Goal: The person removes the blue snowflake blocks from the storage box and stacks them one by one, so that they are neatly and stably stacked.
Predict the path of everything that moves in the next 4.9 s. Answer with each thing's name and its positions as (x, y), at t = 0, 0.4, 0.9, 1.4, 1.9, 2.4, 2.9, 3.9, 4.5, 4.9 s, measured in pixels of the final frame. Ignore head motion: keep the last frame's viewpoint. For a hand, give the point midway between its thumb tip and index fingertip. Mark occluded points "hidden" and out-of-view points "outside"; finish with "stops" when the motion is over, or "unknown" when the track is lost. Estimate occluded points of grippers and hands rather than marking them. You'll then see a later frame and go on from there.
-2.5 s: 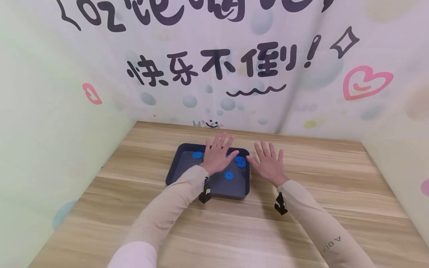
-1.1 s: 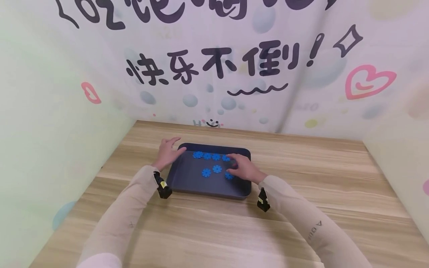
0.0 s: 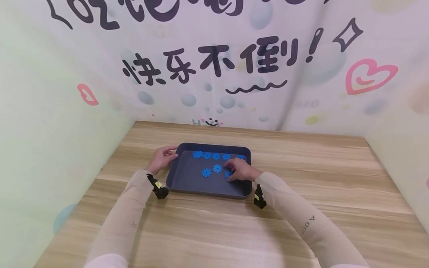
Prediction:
blue snowflake block: (229, 174) (227, 174) (226, 175) (225, 174) (224, 173) (223, 173) (231, 169) (260, 160) (266, 167) (266, 167)
right hand: (225, 173) (225, 174) (224, 175) (224, 175) (223, 174) (222, 173) (229, 169) (259, 162) (265, 167) (265, 168)

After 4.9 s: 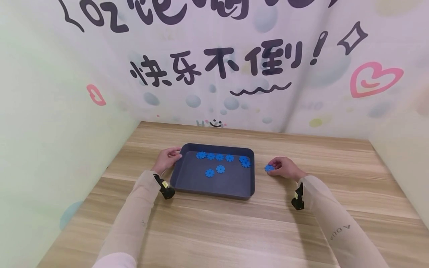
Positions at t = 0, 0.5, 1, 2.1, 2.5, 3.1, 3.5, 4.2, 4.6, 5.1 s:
right hand: (268, 169) (268, 168) (262, 160) (221, 165) (219, 167) stops

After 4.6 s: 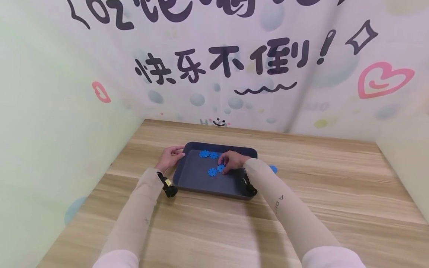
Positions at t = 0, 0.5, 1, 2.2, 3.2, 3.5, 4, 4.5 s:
blue snowflake block: (221, 168) (221, 167) (219, 164) (268, 165) (272, 169) stops
right hand: (220, 169) (220, 168) (219, 165) (267, 166) (271, 169) (271, 170) (271, 169) (270, 161)

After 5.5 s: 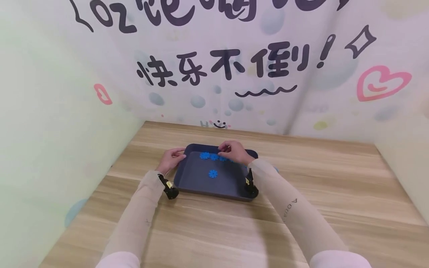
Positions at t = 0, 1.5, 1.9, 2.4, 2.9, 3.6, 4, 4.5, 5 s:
blue snowflake block: (213, 173) (214, 170) (214, 169) (215, 169) (219, 160) (245, 156) (266, 158) (274, 167) (273, 169)
right hand: (218, 152) (212, 169) (212, 169) (214, 168) (218, 161) (243, 156) (263, 159) (272, 166) (271, 169)

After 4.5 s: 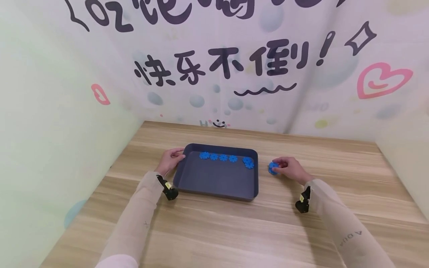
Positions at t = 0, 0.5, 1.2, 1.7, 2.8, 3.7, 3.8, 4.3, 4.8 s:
right hand: (272, 165) (271, 168) (271, 169) (271, 169) (237, 148) (218, 157) stops

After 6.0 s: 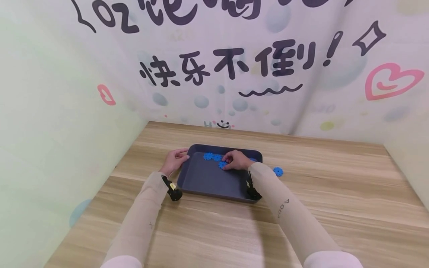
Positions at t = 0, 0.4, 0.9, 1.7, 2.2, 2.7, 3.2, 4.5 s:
blue snowflake block: (223, 165) (223, 162) (223, 159) (249, 158) (272, 162) (278, 170) stops
right hand: (222, 165) (223, 162) (223, 159) (248, 158) (271, 164) (278, 170) stops

